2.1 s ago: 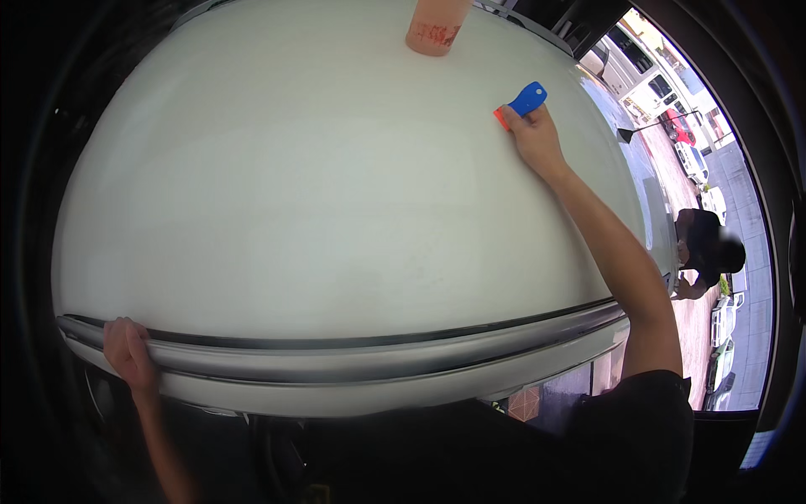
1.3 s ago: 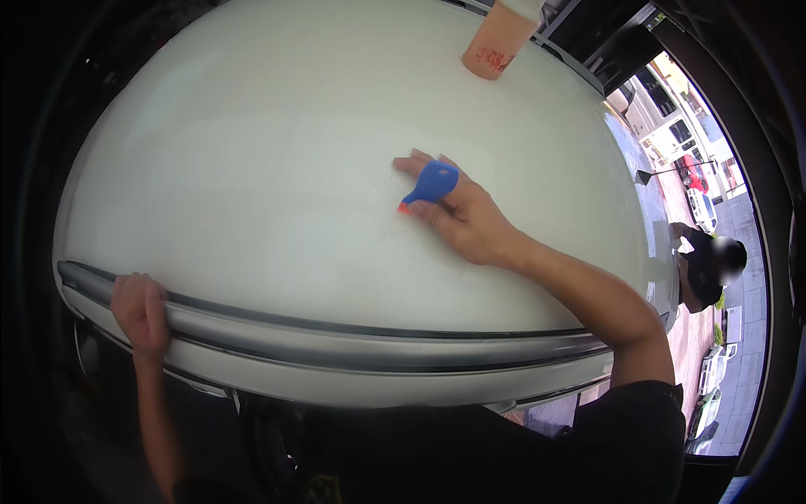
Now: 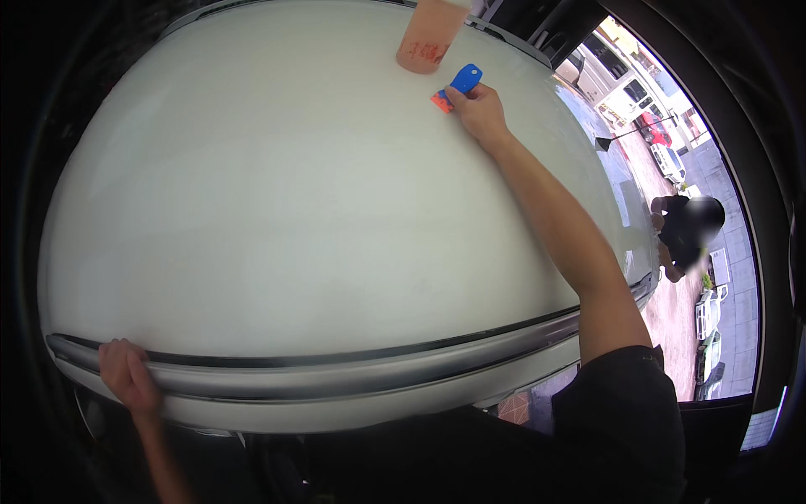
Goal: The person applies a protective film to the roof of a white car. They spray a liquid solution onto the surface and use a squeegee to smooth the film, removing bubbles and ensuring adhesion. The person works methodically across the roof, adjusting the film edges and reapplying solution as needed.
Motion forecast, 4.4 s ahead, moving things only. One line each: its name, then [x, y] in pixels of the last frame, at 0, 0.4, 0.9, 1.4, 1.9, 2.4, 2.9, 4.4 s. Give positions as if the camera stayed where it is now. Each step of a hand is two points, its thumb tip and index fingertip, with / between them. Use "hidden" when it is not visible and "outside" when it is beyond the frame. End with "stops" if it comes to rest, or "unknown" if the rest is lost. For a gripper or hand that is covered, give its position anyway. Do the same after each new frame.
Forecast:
blue scraper with orange blade: [458, 87] [484, 84] [422, 98] [581, 135] [516, 110] [412, 116] [342, 116] [343, 74]
right hand: [446, 91]/[452, 97] [472, 87]/[475, 93] [416, 111]/[417, 111] [570, 136]/[572, 143] [508, 112]/[513, 118] [397, 133]/[403, 129] [342, 123]/[342, 117] [332, 96]/[341, 97]

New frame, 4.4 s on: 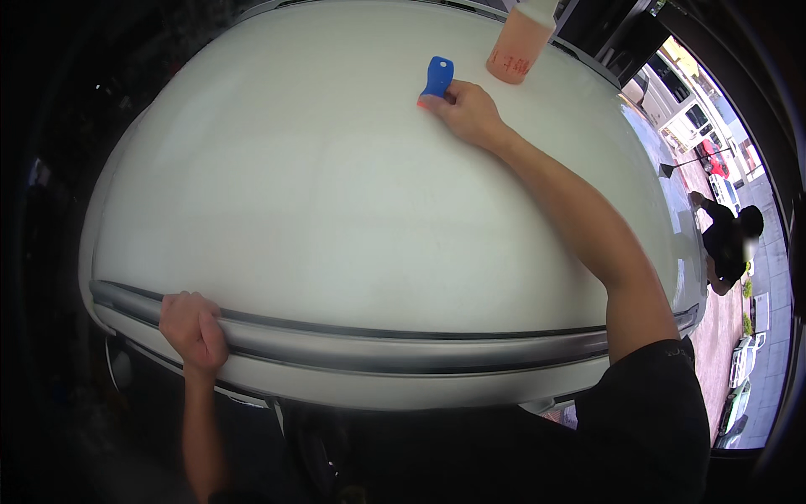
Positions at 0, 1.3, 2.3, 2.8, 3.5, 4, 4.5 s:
blue scraper with orange blade: [437, 81] [593, 110] [495, 132] [603, 114] [418, 222] [491, 204] [508, 258]
right hand: [427, 100]/[433, 101] [583, 108]/[586, 115] [485, 151]/[497, 93] [593, 111]/[613, 98] [421, 227]/[413, 178] [484, 218]/[487, 176] [502, 273]/[497, 223]

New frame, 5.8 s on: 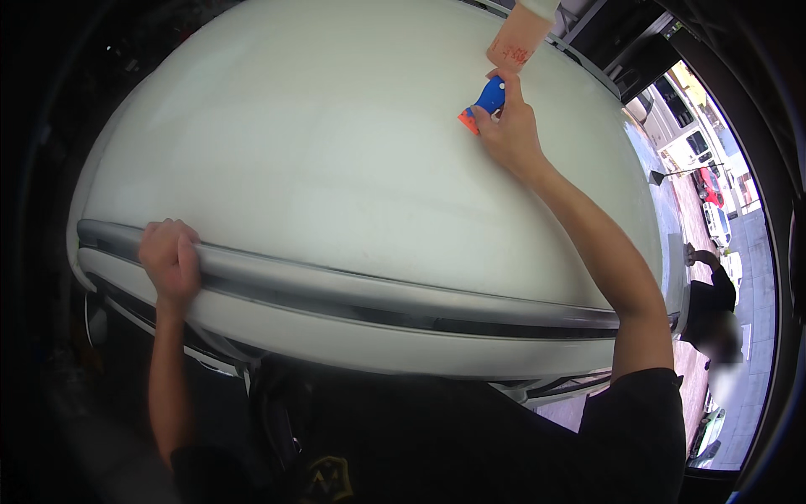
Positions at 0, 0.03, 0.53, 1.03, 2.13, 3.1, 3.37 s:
blue scraper with orange blade: [486, 103] [468, 113] [366, 221] [334, 193] [250, 182] [210, 149] [188, 187]
right hand: [471, 117]/[484, 82] [453, 131]/[465, 92] [373, 211]/[360, 162] [341, 183]/[324, 133] [260, 183]/[244, 138] [215, 164]/[203, 126] [195, 202]/[173, 167]

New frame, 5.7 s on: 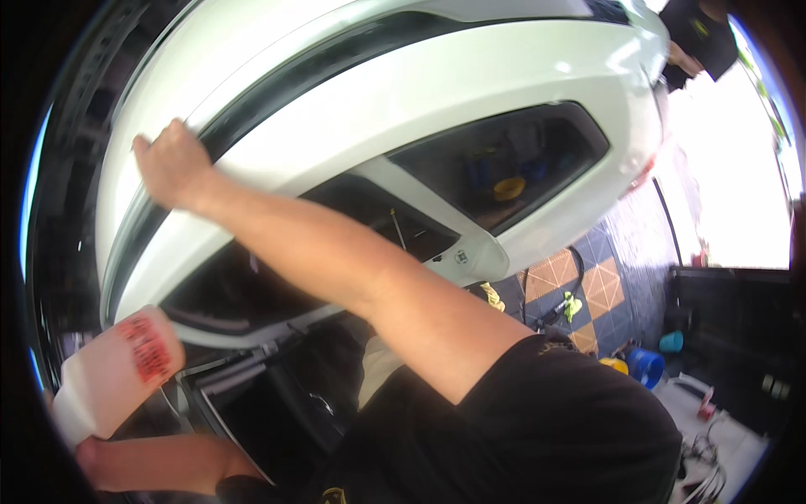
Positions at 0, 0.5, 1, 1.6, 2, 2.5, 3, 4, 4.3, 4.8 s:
blue scraper with orange blade: hidden hidden hidden outside [457, 503] [569, 397] hidden hidden [535, 298] [476, 345]
spray bottle of pink solution: hidden [378, 417] [432, 430] [466, 472] [490, 458] [495, 445] [499, 402] [493, 406] [487, 428] [451, 454]
white rear car door: [271, 409] [271, 409] [271, 409] [310, 405] [368, 395] [434, 297] [289, 312] stops
yellow microfiber cloth: [492, 297] [492, 297] [492, 297] [492, 297] [492, 297] [489, 300] [486, 302] [498, 276] stops
black plastic step stool: hidden [484, 301] [484, 301] [484, 301] [484, 301] [484, 301] [484, 301] [498, 288] [496, 288] [498, 308]

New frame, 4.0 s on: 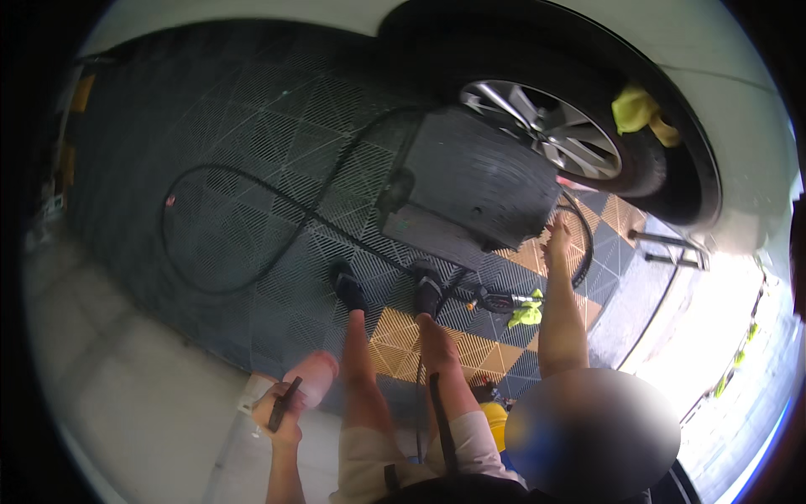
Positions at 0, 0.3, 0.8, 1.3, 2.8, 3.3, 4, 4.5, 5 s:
blue scraper with orange blade: hidden [538, 251] [386, 216] [158, 156] [114, 110] hidden hidden hidden hidden
spray bottle of pink solution: [306, 383] [271, 401] [201, 376] [106, 349] hidden hidden hidden hidden hidden
black plastic step stool: [469, 189] [471, 184] [466, 204] [274, 141] [195, 96] stops
left hand: [294, 400]/[293, 403] [261, 410]/[263, 410] [174, 381]/[179, 380] [87, 346]/[91, 346] unknown
right hand: [561, 212]/[554, 218] [554, 213]/[535, 225] [372, 145]/[379, 168] [151, 104]/[160, 122] [107, 113]/[122, 103] unknown

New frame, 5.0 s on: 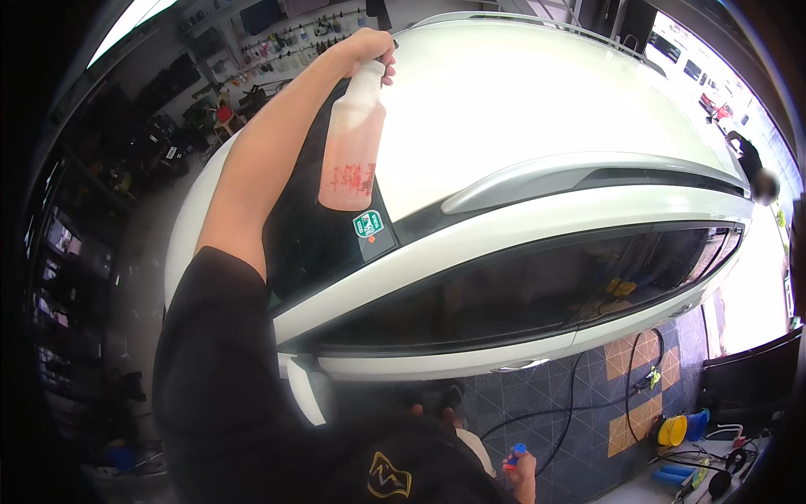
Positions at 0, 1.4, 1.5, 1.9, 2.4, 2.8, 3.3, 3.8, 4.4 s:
blue scraper with orange blade: [515, 457] [550, 429] [545, 441] [527, 483] [565, 442] [615, 296] [513, 78] [446, 53] [510, 38]
spray bottle of pink solution: [354, 142] [427, 185] [486, 125] [588, 77] [618, 89] [621, 79] stops
left hand: [385, 61]/[393, 56] [487, 98]/[491, 94] [535, 41]/[537, 43] [604, 10]/[605, 15] [636, 56]/[600, 28] [425, 239]/[415, 217] [432, 272]/[429, 262] [435, 282]/[432, 273] [429, 298]/[426, 283]
right hand: [516, 452]/[512, 449] [551, 424]/[546, 422] [548, 434]/[544, 433] [533, 474]/[525, 484] [569, 436]/[560, 441] [616, 292]/[611, 288] [507, 82]/[511, 83] [445, 59]/[444, 56] [504, 43]/[508, 43]

